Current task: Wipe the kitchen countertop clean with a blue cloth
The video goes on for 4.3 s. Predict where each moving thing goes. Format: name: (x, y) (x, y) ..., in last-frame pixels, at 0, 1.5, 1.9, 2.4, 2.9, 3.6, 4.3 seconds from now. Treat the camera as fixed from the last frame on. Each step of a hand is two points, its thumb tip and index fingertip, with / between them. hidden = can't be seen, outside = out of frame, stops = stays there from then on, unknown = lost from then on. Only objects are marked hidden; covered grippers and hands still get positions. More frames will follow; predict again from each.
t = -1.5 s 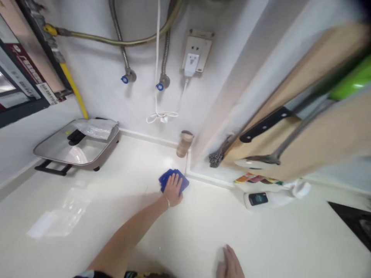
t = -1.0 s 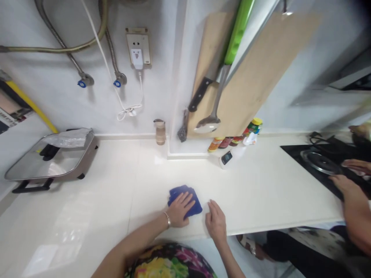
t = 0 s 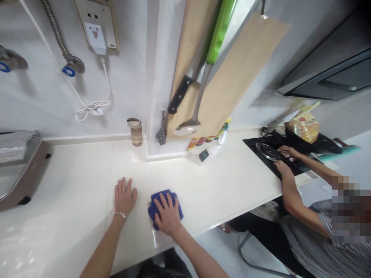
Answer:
blue cloth: (165, 208) (189, 167) (189, 167) (186, 173) (145, 177) (194, 200) (239, 204)
right hand: (154, 216)/(155, 200) (182, 169)/(181, 161) (183, 170)/(184, 162) (180, 174)/(183, 165) (136, 185)/(137, 172) (188, 206)/(187, 192) (233, 205)/(236, 196)

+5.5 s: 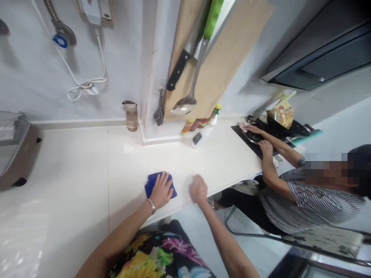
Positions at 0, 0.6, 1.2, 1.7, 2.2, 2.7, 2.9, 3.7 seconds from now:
blue cloth: (160, 187) (136, 199) (126, 152) (129, 141) (126, 151) (111, 211) (65, 229) (92, 193)
left hand: (171, 189)/(172, 180) (147, 206)/(152, 191) (136, 152)/(135, 144) (137, 142)/(139, 137) (136, 152)/(136, 146) (122, 214)/(126, 197) (80, 226)/(79, 212) (107, 187)/(100, 178)
right hand: (194, 184)/(194, 176) (205, 183)/(207, 177) (204, 183)/(206, 176) unknown

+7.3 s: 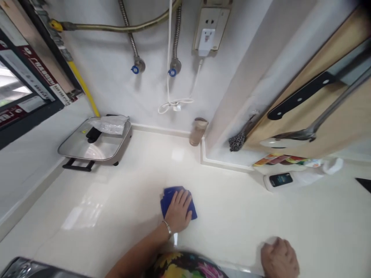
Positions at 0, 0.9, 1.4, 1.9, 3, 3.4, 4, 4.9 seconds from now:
blue cloth: (178, 203) (188, 154) (187, 153) (208, 194) (259, 226) (318, 245) (292, 236) (299, 186)
left hand: (190, 212)/(192, 197) (197, 157)/(200, 151) (196, 155)/(196, 149) (219, 203)/(221, 190) (182, 193)/(178, 182) (186, 195)/(180, 184) (185, 214)/(177, 200) unknown
right hand: (260, 242)/(266, 229) (270, 240)/(281, 232) (270, 239)/(281, 231) (271, 240)/(279, 233) (243, 221)/(241, 206) (300, 234)/(298, 219) (280, 228)/(280, 213) (286, 181)/(281, 171)

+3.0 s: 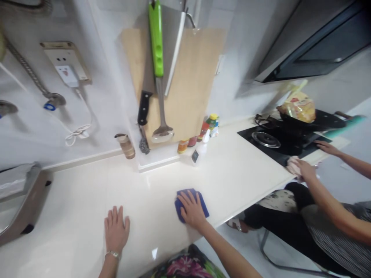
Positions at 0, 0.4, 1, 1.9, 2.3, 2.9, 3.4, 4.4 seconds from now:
blue cloth: (192, 205) (227, 194) (213, 197) (211, 157) (206, 150) (225, 170) (229, 206) (178, 235)
left hand: (125, 218)/(120, 208) (128, 218)/(122, 210) (129, 239)/(120, 229) unknown
right hand: (181, 209)/(177, 197) (218, 192)/(214, 182) (206, 196)/(204, 185) (204, 158)/(200, 152) (199, 151)/(197, 145) (217, 169)/(216, 161) (220, 205)/(217, 193) (166, 245)/(165, 223)

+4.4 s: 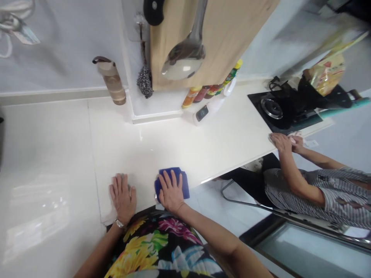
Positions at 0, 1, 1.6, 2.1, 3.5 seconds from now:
blue cloth: (172, 185) (115, 196) (143, 166) (167, 138) (122, 142)
left hand: (134, 186)/(127, 174) (129, 196)/(121, 182) (158, 174)/(156, 158) (179, 147)/(180, 134) (136, 144)/(132, 133)
right hand: (160, 191)/(160, 175) (172, 171)/(169, 162) (197, 171)/(196, 160) stops

